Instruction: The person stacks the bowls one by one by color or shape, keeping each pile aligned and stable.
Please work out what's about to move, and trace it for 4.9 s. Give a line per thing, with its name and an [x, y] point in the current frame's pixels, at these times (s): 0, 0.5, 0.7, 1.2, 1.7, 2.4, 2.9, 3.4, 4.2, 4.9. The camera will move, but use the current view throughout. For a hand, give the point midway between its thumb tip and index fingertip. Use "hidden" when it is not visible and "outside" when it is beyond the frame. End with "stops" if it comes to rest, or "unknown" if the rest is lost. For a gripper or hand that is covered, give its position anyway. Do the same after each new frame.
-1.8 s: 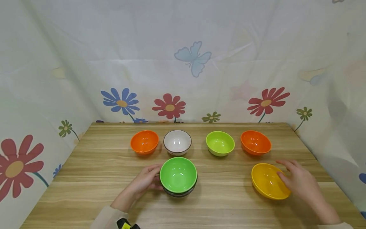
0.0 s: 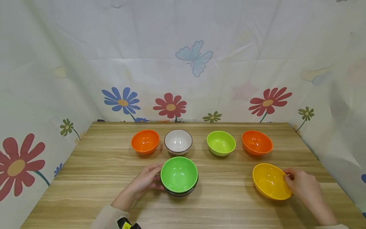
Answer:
yellow bowl: [272, 182] [272, 181] [270, 180] [264, 178] [257, 175] [242, 165] [232, 160] [221, 158] [204, 155] [192, 159]
right hand: [284, 172] [285, 172] [284, 171] [276, 168] [268, 164] [253, 154] [243, 148] [233, 143] [216, 140] [203, 144]

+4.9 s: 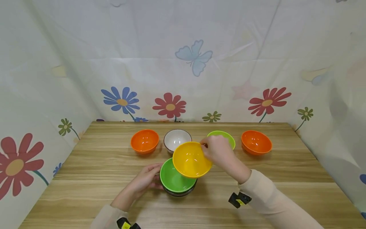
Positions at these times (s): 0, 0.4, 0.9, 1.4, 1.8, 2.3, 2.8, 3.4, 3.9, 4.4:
yellow bowl: [192, 160] [188, 163] [183, 167] [180, 170] [180, 171] stops
right hand: [203, 144] [198, 147] [194, 150] [191, 153] stops

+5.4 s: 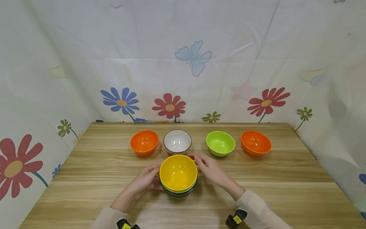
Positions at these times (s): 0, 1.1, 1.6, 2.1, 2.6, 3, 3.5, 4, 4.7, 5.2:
right hand: [194, 155] [194, 161] stops

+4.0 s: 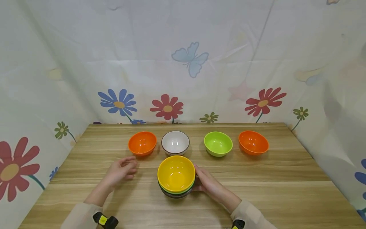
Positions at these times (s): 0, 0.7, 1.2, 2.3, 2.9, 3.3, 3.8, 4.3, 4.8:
left hand: [140, 159] [133, 150] [132, 145] [135, 141] [136, 142] [136, 142] [135, 141] [133, 144] [134, 145]

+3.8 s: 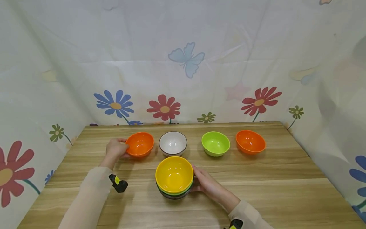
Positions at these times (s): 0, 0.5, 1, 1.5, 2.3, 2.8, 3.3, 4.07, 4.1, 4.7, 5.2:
orange bowl: [140, 145] [138, 147] [137, 151] [138, 156] [140, 160] [140, 159] [143, 157] [157, 158] [158, 158] [169, 163] [172, 169]
left hand: [132, 143] [131, 145] [131, 147] [133, 148] [136, 149] [136, 146] [138, 142] [154, 143] [154, 143] [165, 149] [168, 153]

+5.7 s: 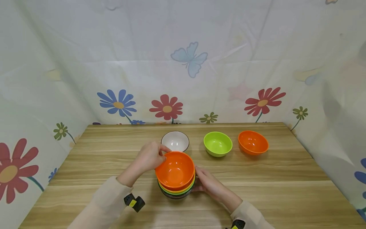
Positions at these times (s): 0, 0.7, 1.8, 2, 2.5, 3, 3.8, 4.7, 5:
left hand: [171, 155] [172, 157] [172, 157] [172, 157] [169, 152] [165, 150] [163, 147] [160, 139] [160, 138]

